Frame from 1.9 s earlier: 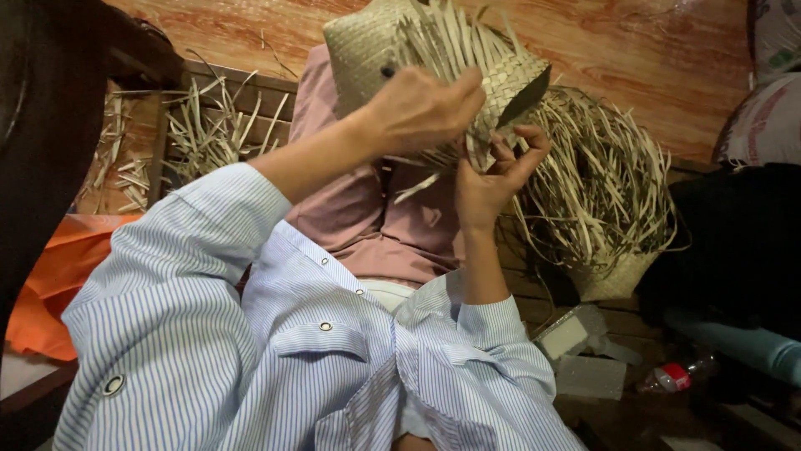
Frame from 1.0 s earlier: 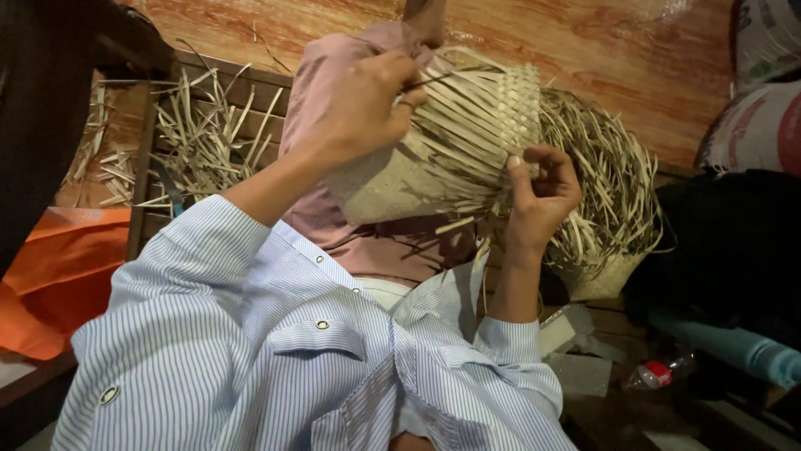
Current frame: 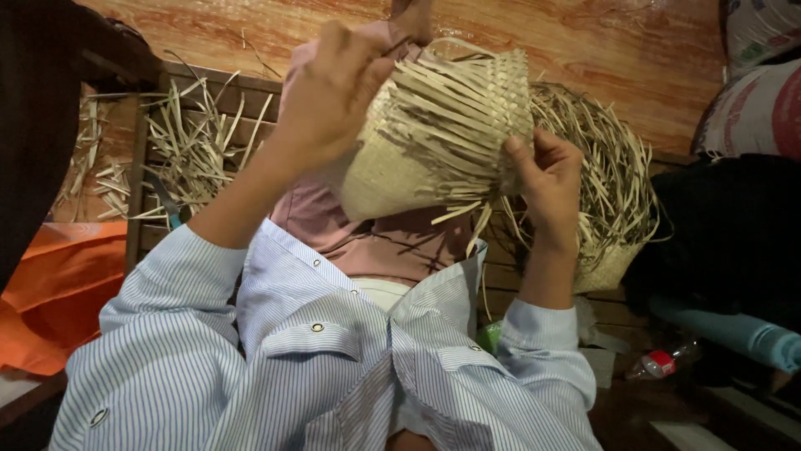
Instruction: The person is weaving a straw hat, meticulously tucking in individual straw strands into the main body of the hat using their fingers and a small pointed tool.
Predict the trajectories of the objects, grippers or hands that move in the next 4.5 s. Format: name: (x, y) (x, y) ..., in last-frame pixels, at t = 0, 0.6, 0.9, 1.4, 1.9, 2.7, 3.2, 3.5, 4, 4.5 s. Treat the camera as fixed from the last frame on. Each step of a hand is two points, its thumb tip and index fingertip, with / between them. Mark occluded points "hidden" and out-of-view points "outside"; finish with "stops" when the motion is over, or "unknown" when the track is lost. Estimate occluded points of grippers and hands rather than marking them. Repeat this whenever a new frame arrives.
woven straw hat: (432, 138) (421, 171) (420, 147) (416, 152) (393, 151) (403, 147) (402, 141) (431, 142) (429, 144) (425, 168)
small pointed metal tool: (380, 108) (396, 139) (405, 156) (410, 145) (394, 154) (372, 116) (334, 98) (359, 134) (404, 202) hidden
left hand: (386, 59)/(388, 50) (416, 150)/(431, 139) (424, 160)/(432, 126) (420, 153)/(421, 139) (416, 159)/(415, 145) (382, 129)/(376, 119) (351, 112)/(343, 102) (426, 172)/(434, 155) (472, 190)/(474, 190) (468, 116)/(458, 33)
right hand: (509, 141)/(506, 149) (490, 109)/(492, 142) (497, 115)/(487, 119) (483, 119)/(481, 117) (458, 114)/(459, 125) (477, 71)/(468, 98) (512, 70)/(489, 92) (513, 64)/(492, 87) (486, 121)/(488, 110) (520, 135)/(507, 127)

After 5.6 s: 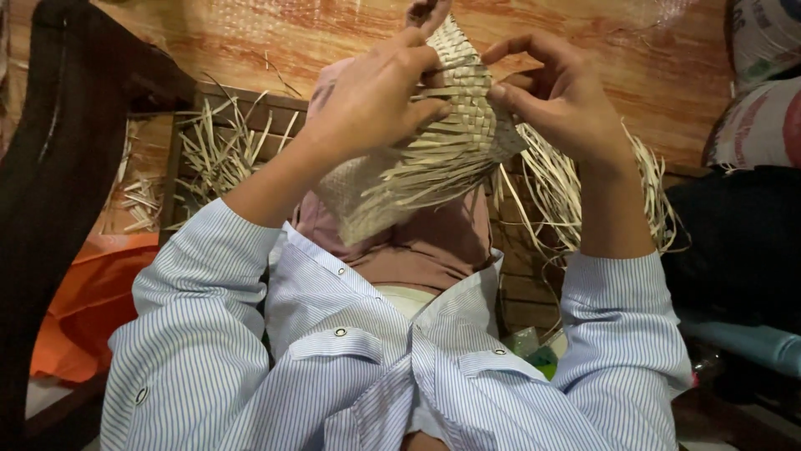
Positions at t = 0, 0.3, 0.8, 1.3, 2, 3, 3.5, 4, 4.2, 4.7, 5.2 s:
woven straw hat: (432, 148) (442, 149) (426, 168) (418, 161) (416, 169) (404, 173) (411, 171) (417, 167) (425, 162) (414, 165) (411, 169)
small pointed metal tool: (425, 78) (431, 68) (445, 56) (443, 89) (441, 124) (445, 129) (461, 138) (466, 143) (468, 145) (471, 150) (479, 130)
left hand: (441, 112)/(426, 89) (441, 99)/(419, 103) (468, 89)/(451, 106) (405, 145)/(425, 123) (410, 143)/(438, 126) (437, 135)/(441, 129) (450, 144)/(459, 139) (457, 146)/(475, 135) (459, 141)/(479, 130) (448, 159)/(470, 142) (454, 168)/(474, 149)
right hand: (489, 100)/(489, 61) (497, 84)/(485, 70) (455, 82)/(451, 75) (474, 100)/(482, 98) (479, 114)/(495, 101) (537, 80)/(556, 80) (525, 112)/(500, 105) (517, 142)/(516, 133) (522, 140)/(524, 129) (510, 152)/(512, 150) (510, 162)/(506, 152)

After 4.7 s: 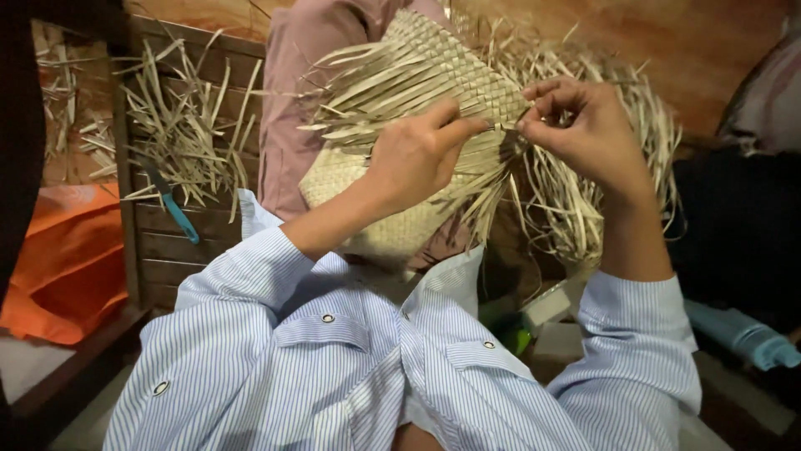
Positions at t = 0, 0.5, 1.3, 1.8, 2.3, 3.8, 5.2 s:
woven straw hat: (416, 140) (411, 143) (397, 164) (395, 166) (388, 169) (393, 178) (413, 162)
small pointed metal tool: (482, 127) (493, 103) (511, 63) (502, 39) (481, 7) (455, 30) (465, 140)
left hand: (454, 135)/(481, 117) (459, 144)/(484, 123) (476, 94)/(473, 82) (463, 82)/(470, 73) (456, 63)/(457, 32) (444, 84)/(443, 68) (433, 153)/(456, 140)
right hand: (525, 130)/(528, 128) (524, 142)/(521, 130) (499, 103)/(506, 105) (478, 107)/(487, 102) (446, 121)/(472, 95) (484, 218)/(488, 219) (518, 95)/(530, 76)

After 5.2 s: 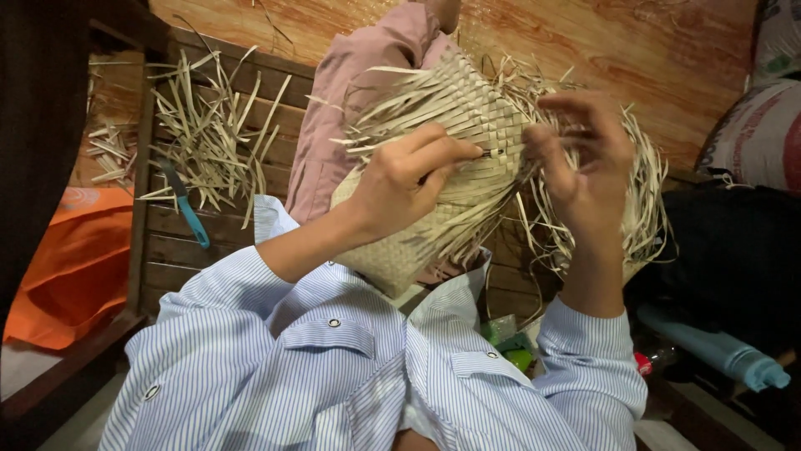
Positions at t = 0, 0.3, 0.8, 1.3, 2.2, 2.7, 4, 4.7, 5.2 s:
woven straw hat: (432, 169) (435, 171) (443, 166) (445, 166) (429, 181) (425, 177) (423, 173) (420, 167) (412, 159)
small pointed metal tool: (482, 154) (485, 158) hidden hidden (531, 103) (552, 95) (543, 72) (540, 48) (522, 25)
left hand: (450, 163)/(474, 153) (454, 168)/(478, 157) (481, 158)/(503, 148) (491, 160)/(504, 155) (509, 136)/(502, 118) (510, 126)/(504, 121) (511, 110)/(506, 98) (502, 83)/(494, 79) (475, 53)/(507, 21)
right hand: (534, 118)/(545, 102) (626, 170)/(628, 153) (564, 164)/(569, 157) (558, 163)/(564, 161) (528, 143)/(536, 144) (513, 140)/(525, 138) (513, 131)/(526, 126) (480, 131)/(521, 115) (487, 106)/(497, 96)

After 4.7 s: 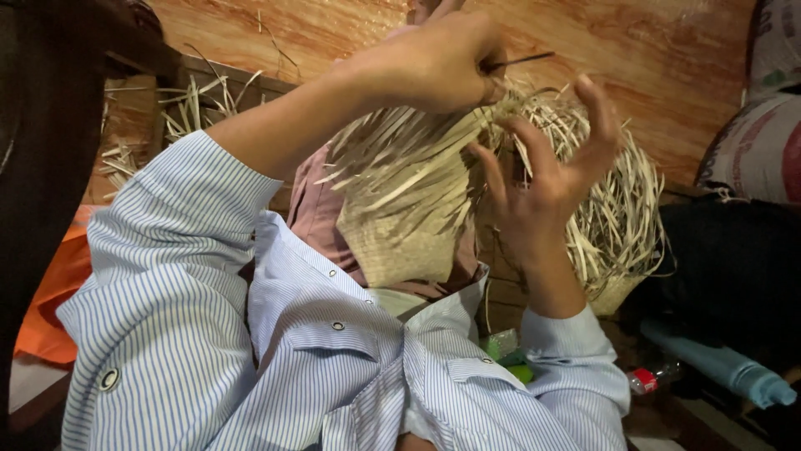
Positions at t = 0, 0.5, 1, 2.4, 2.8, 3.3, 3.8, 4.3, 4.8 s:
woven straw hat: (411, 175) (402, 168) (401, 149) (399, 150) (355, 148) (390, 195) (419, 167) (407, 175) (395, 201)
small pointed metal tool: (516, 61) (498, 41) (473, 34) hidden (401, 107) (421, 121) (440, 135) (455, 143) (469, 183)
left hand: (483, 94)/(475, 91) (457, 68)/(484, 38) (442, 65)/(471, 40) (467, 134)/(470, 114) (454, 136)/(464, 137) (442, 169)/(465, 128) (420, 148)/(431, 138) (443, 165)/(436, 150) (444, 205)/(442, 190)
right hand: (464, 138)/(502, 123) (469, 114)/(477, 105) (379, 209)/(381, 188) (484, 140)/(533, 117) (481, 172)/(489, 157) (478, 210)/(473, 204) (488, 165)/(499, 159) (486, 176)/(498, 155) (479, 203)/(480, 184)

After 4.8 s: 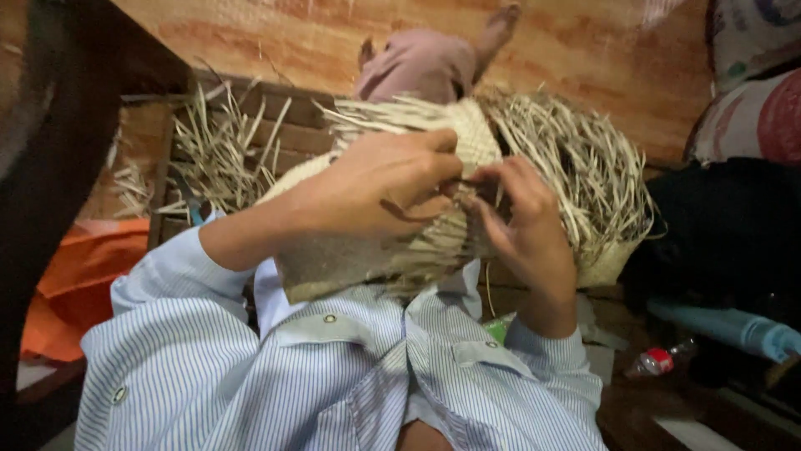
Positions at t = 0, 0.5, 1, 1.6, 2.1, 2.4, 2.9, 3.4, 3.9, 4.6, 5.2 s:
woven straw hat: (388, 200) (363, 200) (357, 194) (366, 196) (365, 192) (368, 195) (369, 195) (360, 196) (363, 209) (390, 217) (370, 207)
small pointed metal tool: (461, 180) hidden hidden (423, 171) (433, 171) (428, 172) (437, 173) hidden hidden hidden hidden
left hand: (436, 203)/(434, 188) (410, 132)/(420, 123) (405, 166)/(401, 163) (415, 176)/(419, 175) (426, 172)/(425, 169) (429, 176)/(429, 175) (429, 176)/(430, 173) (487, 180)/(487, 149) (510, 113)/(500, 123) (493, 146)/(497, 142) (486, 127)/(486, 127)
right hand: (471, 201)/(472, 181) (452, 177)/(467, 164) (454, 180)/(466, 161) (457, 178)/(477, 165) (471, 178)/(472, 167) (552, 132)/(537, 132) (515, 137)/(515, 124) (482, 177)/(485, 166) (464, 167)/(468, 146) (489, 173)/(486, 151) (488, 157)/(492, 145)

